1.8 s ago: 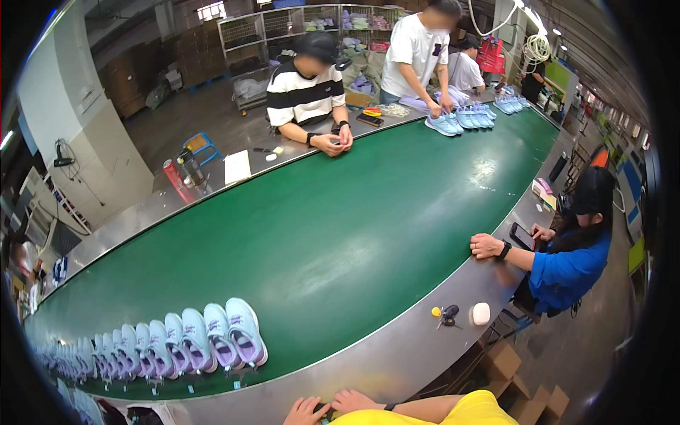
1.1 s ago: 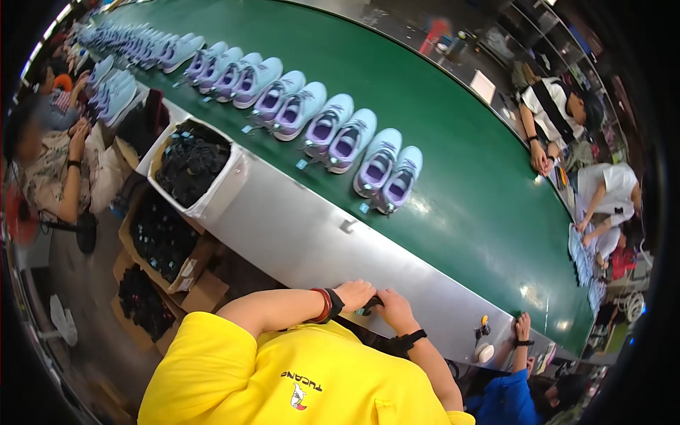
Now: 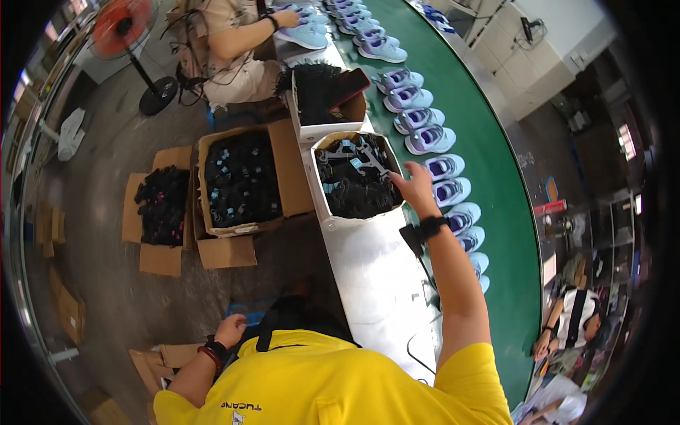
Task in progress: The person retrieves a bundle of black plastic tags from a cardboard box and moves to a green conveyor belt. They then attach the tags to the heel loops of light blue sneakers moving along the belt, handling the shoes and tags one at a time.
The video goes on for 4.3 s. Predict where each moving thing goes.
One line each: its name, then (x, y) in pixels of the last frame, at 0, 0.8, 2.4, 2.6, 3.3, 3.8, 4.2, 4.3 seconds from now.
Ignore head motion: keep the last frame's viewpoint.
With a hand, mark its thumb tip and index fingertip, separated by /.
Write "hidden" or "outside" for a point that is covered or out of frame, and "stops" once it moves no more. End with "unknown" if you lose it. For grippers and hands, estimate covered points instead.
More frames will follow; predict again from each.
white box of black tags with light blue labels: (356, 176) (373, 176) (265, 172) (271, 176) hidden hidden hidden hidden
left hand: (243, 324)/(242, 317) (237, 336)/(238, 334) (304, 354)/(307, 357) (304, 354)/(306, 357) (253, 359)/(259, 356) (212, 345)/(223, 338) (175, 344)/(183, 339) (180, 346)/(186, 341)
right hand: (393, 175)/(407, 167) (417, 202)/(415, 192) (299, 188)/(302, 193) (301, 191)/(303, 197) (209, 174)/(214, 176) (153, 197)/(158, 196) (97, 248)/(98, 247) (85, 277)/(87, 277)

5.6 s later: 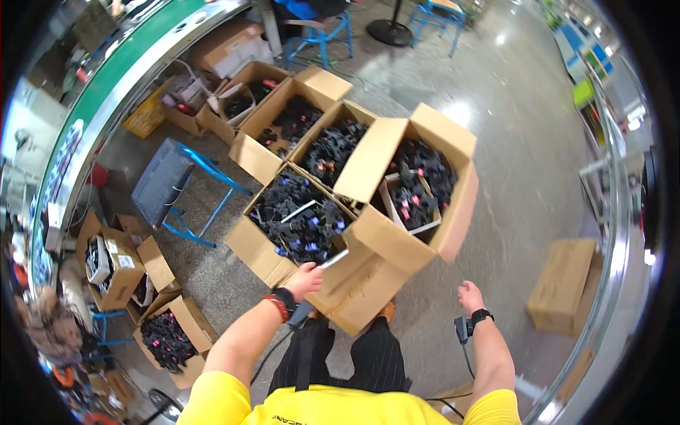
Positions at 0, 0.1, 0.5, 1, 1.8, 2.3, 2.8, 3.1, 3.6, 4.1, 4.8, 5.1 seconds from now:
cardboard carton of black tags with red labels: (416, 186) (416, 186) (409, 189) (417, 193) (393, 287) (264, 258) (191, 168) (180, 116) (219, 81) (232, 89) (238, 97) (240, 100)
left hand: (319, 269)/(315, 267) (344, 252)/(333, 252) (385, 221)/(357, 228) (389, 240)/(367, 233) (325, 337)/(304, 308) (191, 286)/(188, 250) (146, 186)/(156, 166) (146, 133)/(159, 120) (180, 102)/(187, 95) (201, 112)/(203, 115) (205, 105)/(209, 103) (208, 100)/(212, 98)
right hand: (460, 289)/(464, 283) (453, 262)/(461, 255) (449, 215)/(449, 215) (457, 221)/(455, 216) (451, 336)/(452, 321) (340, 333)/(348, 321) (250, 247)/(261, 244) (232, 181)/(244, 181) (247, 112)/(254, 114) (269, 116)/(276, 114) stops

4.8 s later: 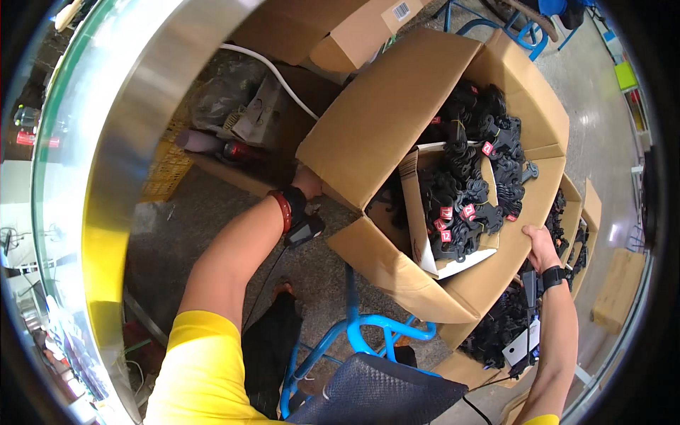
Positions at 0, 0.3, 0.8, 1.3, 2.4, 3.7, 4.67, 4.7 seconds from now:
cardboard carton of black tags with red labels: (452, 175) (446, 175) (453, 171) (462, 170) (445, 157) (435, 130) stops
white power strip: hidden hidden (271, 247) (425, 183) (435, 185) stops
left hand: (333, 166)/(339, 159) (343, 157)/(348, 150) (230, 194)/(243, 180) (382, 177)/(378, 149) (360, 178)/(365, 148) (282, 341)/(263, 311) (336, 349)/(310, 324) (335, 351)/(311, 327)
right hand: (525, 228)/(522, 219) (525, 226)/(521, 218) (514, 225)/(513, 216) (512, 216)/(510, 207) (517, 186)/(515, 172) (454, 334)/(451, 333) outside outside

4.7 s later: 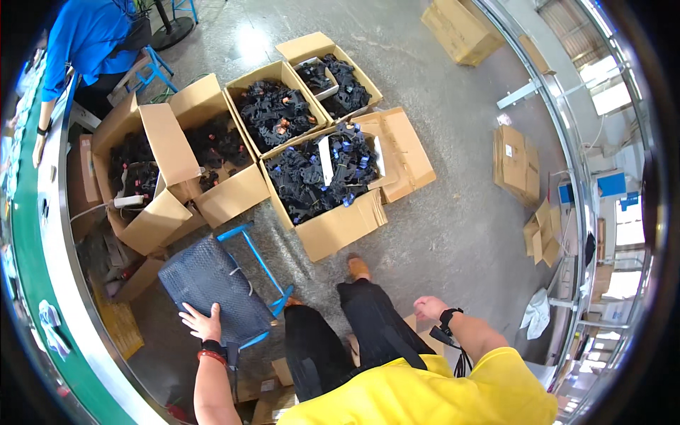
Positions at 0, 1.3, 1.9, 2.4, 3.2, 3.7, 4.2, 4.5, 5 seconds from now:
cardboard carton of black tags with grey labels: (333, 81) (333, 81) (333, 81) (333, 81) (344, 71) (357, 63) (392, 58) (403, 96) (410, 133)
small white box of black tags with grey labels: (316, 76) (316, 76) (316, 76) (316, 76) (330, 72) (342, 64) (374, 60) (382, 98) (396, 125)
left hand: (217, 307)/(183, 304) (400, 256)/(395, 255) (408, 197)/(404, 197) (360, 114)/(352, 121) (350, 102)/(337, 105) (364, 89)/(351, 87) (402, 102)/(382, 95) (403, 151)/(386, 143) (392, 184)/(381, 172)
right hand: (418, 305)/(415, 307) (484, 184)/(481, 187) (489, 154)/(491, 158) (384, 79)/(382, 76) (370, 64)/(366, 65) (380, 56)/(376, 56) (417, 57)/(410, 56) (430, 96)/(427, 95) (444, 149)/(441, 147)

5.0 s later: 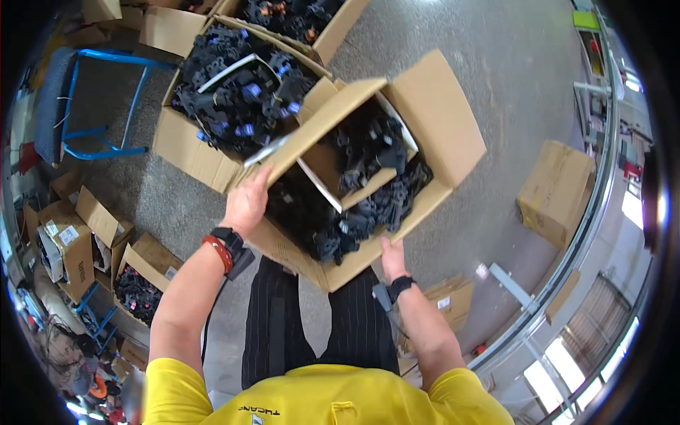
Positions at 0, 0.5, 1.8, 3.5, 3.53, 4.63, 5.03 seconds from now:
small white box of black tags with grey labels: (356, 149) (358, 150) (290, 255) (292, 246) (295, 245) (257, 283) (236, 290)
bundle of black plastic tags marked 13: hidden hidden hidden hidden hidden (375, 189) (374, 238)
bundle of black plastic tags: hidden hidden hidden (341, 269) (326, 278) hidden hidden
left hand: (260, 190)/(269, 166) (329, 178)/(318, 178) (266, 293)/(257, 279) (267, 291)/(261, 273) (269, 290)/(263, 272) (256, 328)/(249, 318) (244, 325)/(236, 312)
right hand: (383, 238)/(387, 231) (389, 212)/(417, 185) (407, 202)/(423, 180) (374, 288)/(361, 256) (359, 295)/(345, 264) (376, 200)/(365, 181) (371, 256)/(368, 230)

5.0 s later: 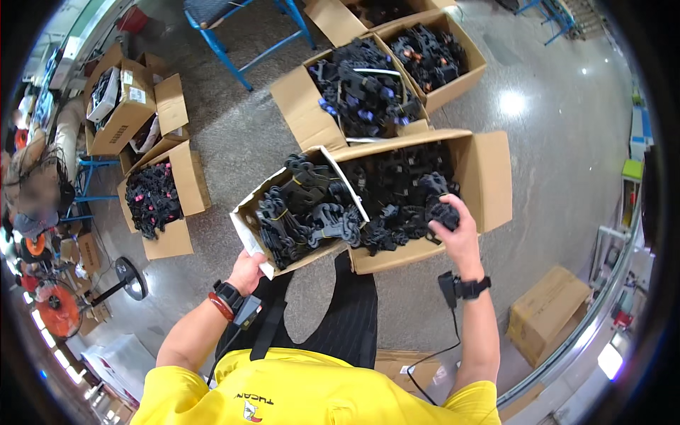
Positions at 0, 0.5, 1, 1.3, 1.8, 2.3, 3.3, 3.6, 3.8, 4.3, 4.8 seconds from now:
small white box of black tags with grey labels: (300, 210) (172, 141) (113, 48) (104, 25) (96, 16) stops
bundle of black plastic tags marked 13: (441, 209) (135, 143) (79, 57) (70, 22) outside outside outside outside outside outside outside
left hand: (266, 257)/(266, 243) (167, 197)/(172, 180) (105, 91)/(111, 86) (99, 59)/(102, 54) (93, 39)/(98, 36) (100, 14)/(107, 16) outside outside outside outside outside
right hand: (432, 225)/(441, 200) (142, 173)/(129, 165) (89, 54)/(80, 59) (82, 9)/(75, 12) outside outside outside outside outside outside outside

